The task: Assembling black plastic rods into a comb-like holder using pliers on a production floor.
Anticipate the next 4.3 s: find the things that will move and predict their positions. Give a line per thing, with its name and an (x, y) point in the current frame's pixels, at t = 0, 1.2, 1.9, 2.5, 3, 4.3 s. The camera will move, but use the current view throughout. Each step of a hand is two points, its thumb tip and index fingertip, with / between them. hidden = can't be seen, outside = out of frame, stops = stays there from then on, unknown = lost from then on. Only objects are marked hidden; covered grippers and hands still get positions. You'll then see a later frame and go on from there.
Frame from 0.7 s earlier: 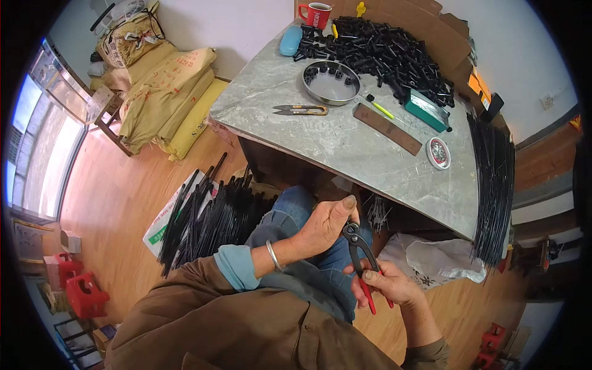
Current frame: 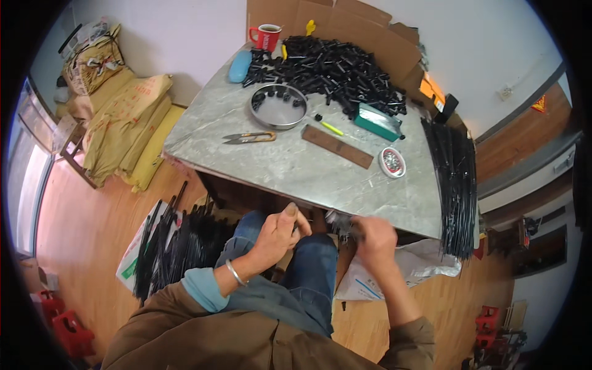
black pliers with red handles: (350, 227) (394, 155) (402, 150) (411, 146) (366, 198) (343, 213)
small black plastic holder piece: hidden hidden hidden (323, 232) (314, 217) (312, 223)
left hand: (292, 204)/(306, 234) (300, 199)/(314, 229) (306, 206)/(318, 234) (324, 232)/(339, 240) (310, 216)/(326, 209) (307, 224)/(319, 210)
right hand: (362, 232)/(358, 220) (395, 164)/(400, 164) (402, 161)/(405, 162) (407, 153)/(408, 159) (352, 198)/(345, 209) (321, 219)/(314, 221)

